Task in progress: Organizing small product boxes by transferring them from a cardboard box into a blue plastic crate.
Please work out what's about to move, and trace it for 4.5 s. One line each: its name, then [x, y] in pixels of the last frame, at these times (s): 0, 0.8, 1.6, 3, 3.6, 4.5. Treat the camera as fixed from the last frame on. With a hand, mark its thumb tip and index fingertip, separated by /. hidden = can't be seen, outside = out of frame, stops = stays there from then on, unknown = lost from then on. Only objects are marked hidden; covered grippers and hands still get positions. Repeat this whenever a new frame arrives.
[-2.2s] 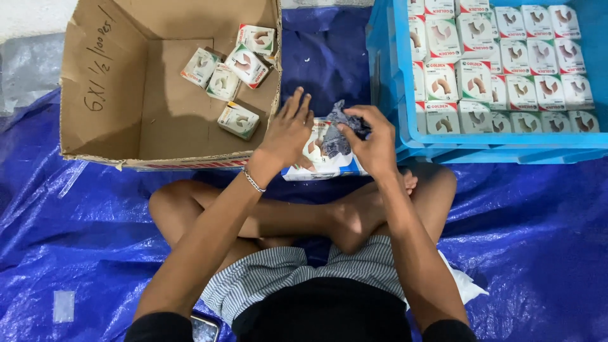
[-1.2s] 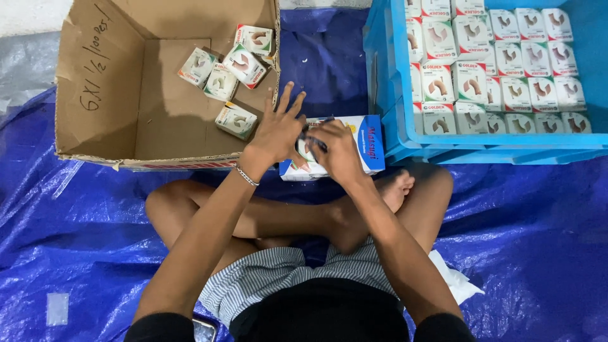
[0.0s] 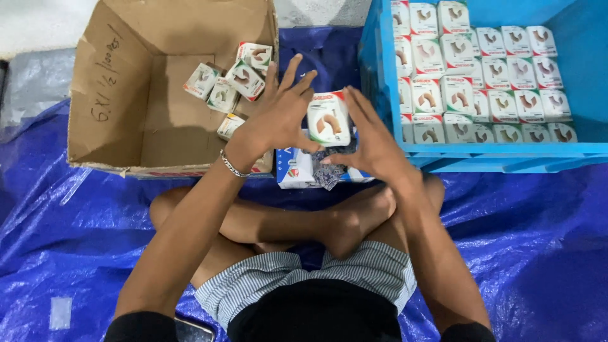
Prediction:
blue-grey patterned cloth: [330, 168] [330, 168] [330, 168] [330, 168] [330, 168] [339, 150]
small white Golden product box: [329, 119] [429, 88] [418, 85] [410, 92] stops
small white Golden product box: [231, 127] [231, 127] [231, 127] [237, 127] [249, 101] [309, 153]
left hand: [316, 152]/[305, 100] [409, 111]/[401, 88] [406, 94]/[402, 99] [228, 128]/[230, 127] [242, 124]/[249, 81] [300, 179]/[305, 132]
right hand: [325, 163]/[345, 90] [427, 117]/[428, 65] [404, 111]/[408, 91] [250, 134]/[252, 137] [260, 121]/[241, 68] [349, 155]/[342, 136]

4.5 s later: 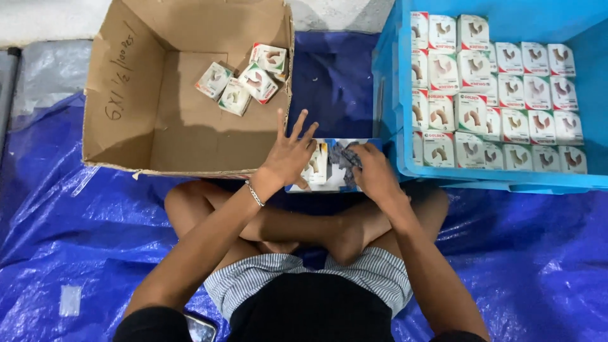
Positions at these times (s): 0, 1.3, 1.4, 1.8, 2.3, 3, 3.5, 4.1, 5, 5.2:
blue-grey patterned cloth: [346, 161] [306, 172] [317, 173] [306, 167] [333, 143] [346, 145] [346, 180] [336, 163] [344, 180] [346, 187]
small white Golden product box: [315, 162] [312, 157] [311, 159] [311, 154] [312, 164] [315, 167] [320, 170] [322, 174] [321, 169] [325, 164]
left hand: [305, 188]/[313, 142] [298, 178]/[292, 152] [303, 188]/[297, 150] [301, 184]/[301, 144] [304, 188]/[302, 146] [301, 188]/[306, 144] [321, 188]/[300, 159] [324, 189]/[314, 158] [311, 159]/[311, 145] [315, 157]/[314, 141]
right hand: [356, 167]/[350, 147] [304, 182]/[305, 176] [321, 186]/[322, 176] [301, 172]/[301, 165] [338, 147]/[340, 136] [355, 142]/[354, 138] [347, 171]/[347, 163] [340, 152]/[342, 153] [348, 169]/[345, 159] [349, 178]/[350, 168]

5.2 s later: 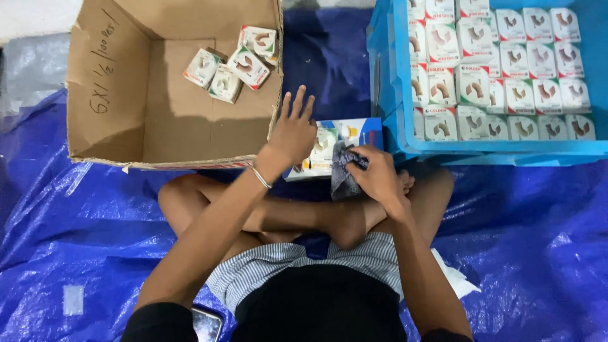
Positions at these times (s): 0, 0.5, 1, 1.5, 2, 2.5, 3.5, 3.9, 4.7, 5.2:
blue-grey patterned cloth: [346, 169] [333, 139] [332, 160] [326, 168] [341, 147] [339, 149] [343, 121] [323, 136] [322, 156] [343, 145]
left hand: [312, 141]/[310, 124] [309, 172]/[310, 126] [311, 170]/[311, 129] [311, 168]/[308, 128] [304, 151]/[319, 119] [314, 174]/[316, 137] [305, 157]/[299, 154] [305, 166]/[306, 124] [304, 164]/[312, 123] [306, 170]/[305, 123]
right hand: [348, 160]/[348, 149] [340, 130]/[343, 119] [338, 160]/[332, 148] [327, 172]/[326, 160] [345, 139]/[349, 129] [344, 137]/[351, 126] [355, 124]/[352, 107] [324, 148]/[316, 137] [322, 164]/[320, 156] [351, 139]/[351, 128]

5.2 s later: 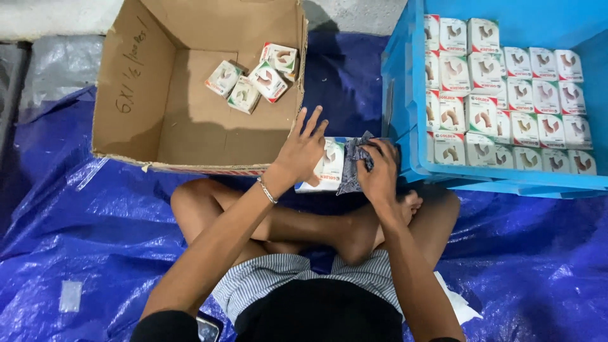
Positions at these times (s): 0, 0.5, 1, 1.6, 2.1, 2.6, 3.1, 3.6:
blue-grey patterned cloth: [355, 161] [332, 168] [332, 168] [332, 168] [332, 168] [332, 168] [332, 180] [326, 173]
small white Golden product box: [329, 161] [328, 151] [409, 121] [471, 116] [458, 112] stops
left hand: [319, 183]/[321, 138] [315, 178]/[317, 124] [390, 152]/[396, 90] [444, 134]/[452, 106] [431, 131]/[438, 128] [427, 115]/[427, 113] [339, 146]/[340, 138] [329, 155]/[336, 142]
right hand: [364, 157]/[364, 146] [330, 179]/[347, 126] [414, 159]/[425, 90] [479, 137]/[480, 92] [459, 139]/[457, 109] [419, 122]/[418, 113] [337, 152]/[333, 137] [330, 162]/[335, 141]

